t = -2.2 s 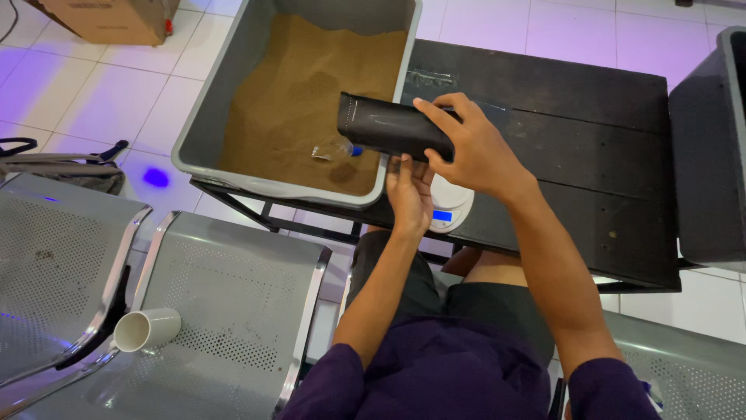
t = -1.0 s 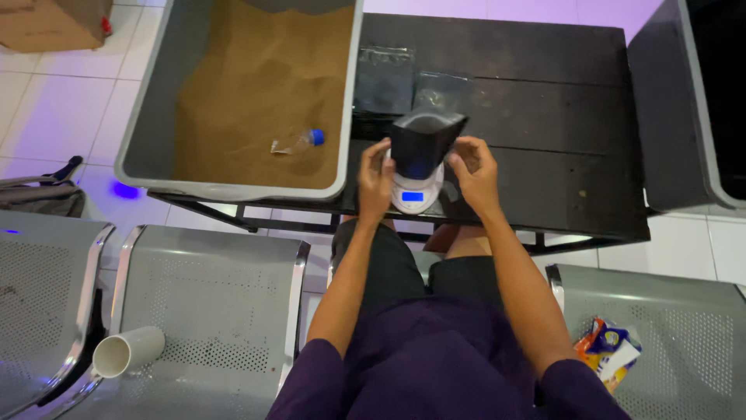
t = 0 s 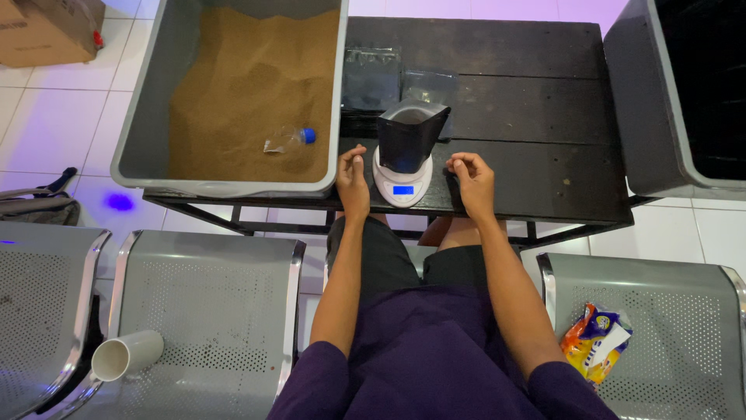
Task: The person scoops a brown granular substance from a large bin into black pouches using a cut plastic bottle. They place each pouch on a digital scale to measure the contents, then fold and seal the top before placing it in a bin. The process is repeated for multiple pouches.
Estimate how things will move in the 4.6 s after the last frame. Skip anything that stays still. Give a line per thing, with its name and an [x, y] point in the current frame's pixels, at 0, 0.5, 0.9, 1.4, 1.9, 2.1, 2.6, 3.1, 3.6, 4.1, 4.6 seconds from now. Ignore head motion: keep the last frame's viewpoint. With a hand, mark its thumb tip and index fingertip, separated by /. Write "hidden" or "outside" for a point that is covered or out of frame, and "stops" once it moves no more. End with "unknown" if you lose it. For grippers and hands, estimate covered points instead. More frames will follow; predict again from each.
cut plastic bottle scoop with blue cap: [289, 140] [289, 140] [289, 140] [289, 140] [289, 140] [289, 140] [285, 148] [289, 135] [304, 82] [440, 76] [447, 78]
left hand: [358, 156]/[361, 150] [359, 156]/[363, 150] [360, 156]/[363, 149] [360, 156]/[364, 149] [385, 175]/[362, 143] [369, 165]/[355, 142] [385, 169]/[370, 147] [386, 171]/[372, 147] [386, 172]/[377, 149] [382, 173]/[375, 150] [378, 172]/[369, 148]
right hand: [456, 160]/[453, 156] [455, 160]/[452, 155] [454, 161]/[450, 157] [452, 161]/[449, 157] [406, 58]/[405, 50] [312, 94]/[306, 76] [305, 150]/[302, 134] [306, 123]/[288, 106] [324, 82]/[310, 76] [470, 78]/[447, 46] [477, 66]/[451, 45]

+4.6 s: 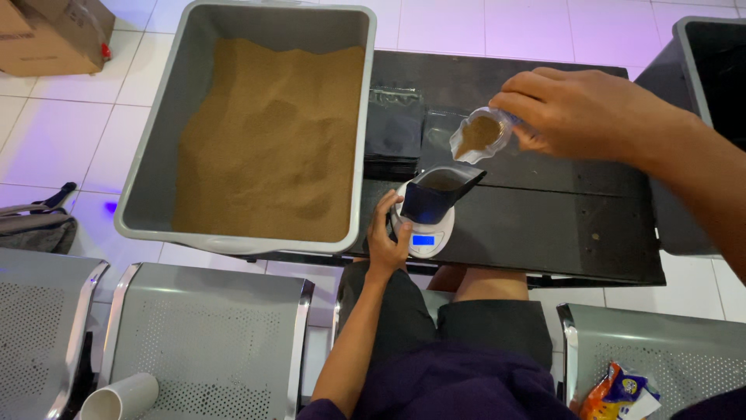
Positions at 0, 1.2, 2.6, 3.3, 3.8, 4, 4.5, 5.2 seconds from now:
black stand-up pouch: [435, 195] [438, 194] [448, 196] [538, 232] [541, 230] [544, 229] stops
cut plastic bottle scoop with blue cap: [484, 132] [428, 100] [293, 175] stops
left hand: [405, 222]/[397, 197] [405, 220]/[397, 197] [429, 192]/[424, 190] [531, 219]/[529, 200] [550, 215]/[553, 208] [556, 219]/[557, 212] [554, 213]/[553, 205] [542, 209]/[553, 200]
right hand: [521, 127]/[496, 105] [452, 110]/[432, 88] [473, 183]/[472, 183] [560, 226]/[570, 209] [547, 213]/[556, 209] [548, 215]/[557, 210] [550, 211]/[557, 208] [572, 215]/[570, 209]

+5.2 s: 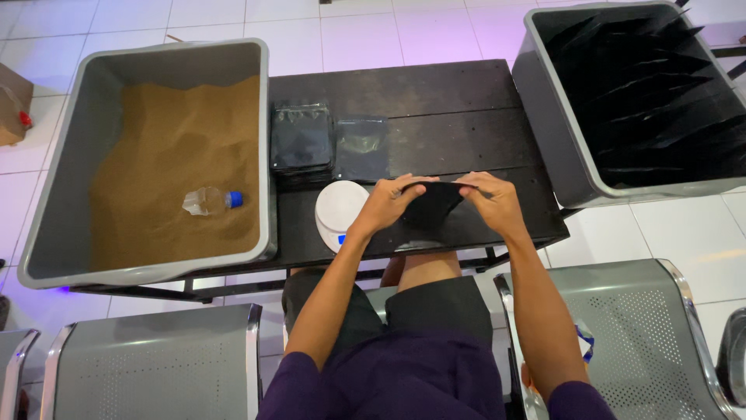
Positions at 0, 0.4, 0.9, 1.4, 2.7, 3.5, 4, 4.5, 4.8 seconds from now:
black stand-up pouch: [432, 203] [438, 208] [443, 211] [531, 103] hidden hidden hidden hidden hidden
black stand-up pouch: [361, 149] [361, 149] [361, 149] [361, 149] [361, 149] [350, 144] [369, 157] [387, 166] [388, 181]
left hand: [425, 189]/[433, 179] [432, 192]/[444, 181] [431, 195]/[440, 169] [510, 110]/[519, 94] [433, 162]/[431, 143] [324, 228]/[328, 216] [323, 188]/[286, 165] [332, 186]/[329, 184] [337, 214]/[339, 217]
right hand: [456, 190]/[454, 185] [436, 194]/[442, 187] [454, 198]/[464, 170] [502, 154]/[555, 110] [425, 164]/[422, 125] [360, 161]/[361, 163] [419, 157]/[410, 169] [438, 169]/[429, 158] [391, 221]/[399, 199]

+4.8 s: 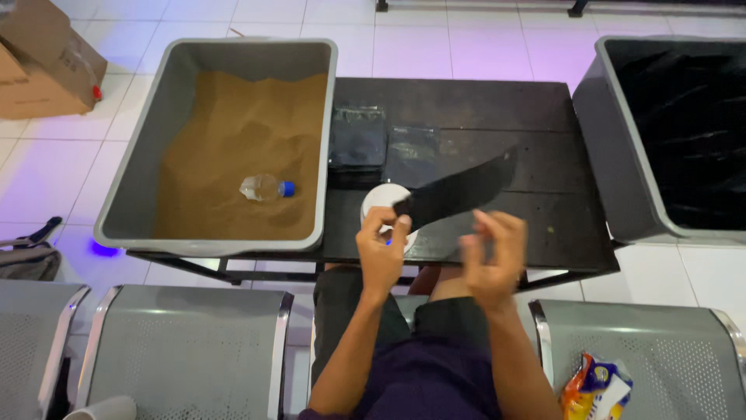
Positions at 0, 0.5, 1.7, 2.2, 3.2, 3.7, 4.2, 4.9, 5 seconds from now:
black stand-up pouch: [457, 192] [421, 188] [424, 180] [445, 184] [464, 229] [449, 239] [461, 221] [349, 141] [272, 128]
left hand: [405, 219]/[406, 221] [432, 244]/[421, 218] [443, 235]/[441, 234] [470, 252]/[465, 250] [403, 217]/[401, 220] [398, 219]/[390, 228] [404, 207]/[388, 184] [370, 163]/[321, 102] [292, 146]/[240, 102]
right hand: [464, 232]/[475, 212] [417, 260]/[430, 216] [454, 240]/[445, 234] [475, 250]/[472, 230] [517, 251]/[500, 245] [489, 265]/[474, 240] [515, 247]/[498, 227] [422, 102]/[413, 89] [361, 131]/[346, 112]

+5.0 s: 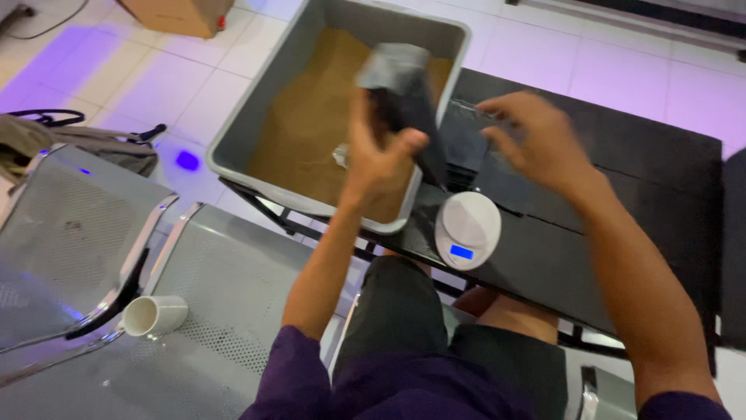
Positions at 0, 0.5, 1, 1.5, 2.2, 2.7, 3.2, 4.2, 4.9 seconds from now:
cut plastic bottle scoop with blue cap: [342, 155] [350, 163] [365, 102] [357, 134] [355, 62] [373, 69] [359, 161] [340, 71] [375, 148]
black stand-up pouch: [404, 107] [261, 102] [251, 99] [264, 93] [323, 114] [318, 108] [308, 100] [323, 114] [317, 108]
left hand: [422, 133]/[382, 74] [283, 103]/[223, 84] [283, 99]/[210, 79] [301, 103]/[229, 71] [347, 141]/[315, 84] [342, 132]/[306, 80] [336, 122]/[290, 70] [347, 142]/[314, 82] [342, 134]/[304, 78]
right hand: [487, 135]/[479, 110] [370, 174]/[374, 159] [385, 109]/[376, 85] [372, 141]/[366, 125] [387, 59]/[369, 33] [396, 68]/[381, 49] [372, 175]/[376, 164] [370, 66]/[356, 57] [379, 158]/[387, 148]

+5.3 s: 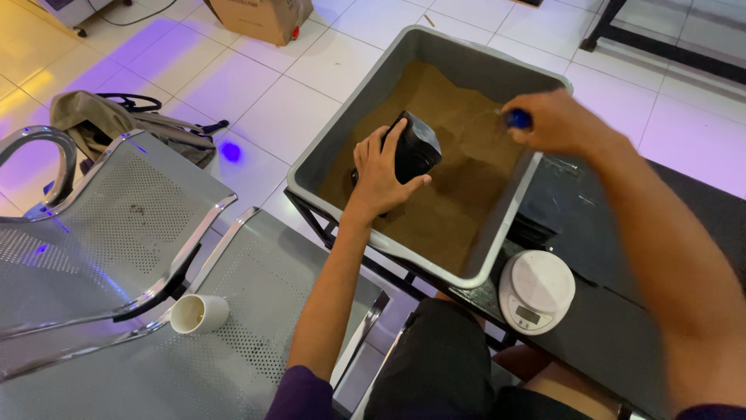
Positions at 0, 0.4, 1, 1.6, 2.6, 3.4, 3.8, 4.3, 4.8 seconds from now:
cut plastic bottle scoop with blue cap: [494, 123] [453, 113] [451, 179] [467, 162] [464, 109] [470, 169] [483, 103] [475, 113] [438, 206]
left hand: [430, 180]/[405, 120] [430, 182]/[407, 123] [428, 167]/[393, 111] [431, 168]/[395, 112] [428, 172]/[399, 116] [430, 172]/[401, 115] [431, 176]/[410, 122] [430, 173]/[404, 118] [430, 165]/[399, 113]
right hand: [508, 134]/[504, 112] [475, 114]/[465, 93] [471, 169]/[466, 166] [480, 174]/[476, 153] [490, 106]/[483, 91] [480, 179]/[478, 165] [507, 113]/[497, 86] [496, 117]/[490, 95] [417, 189]/[428, 170]

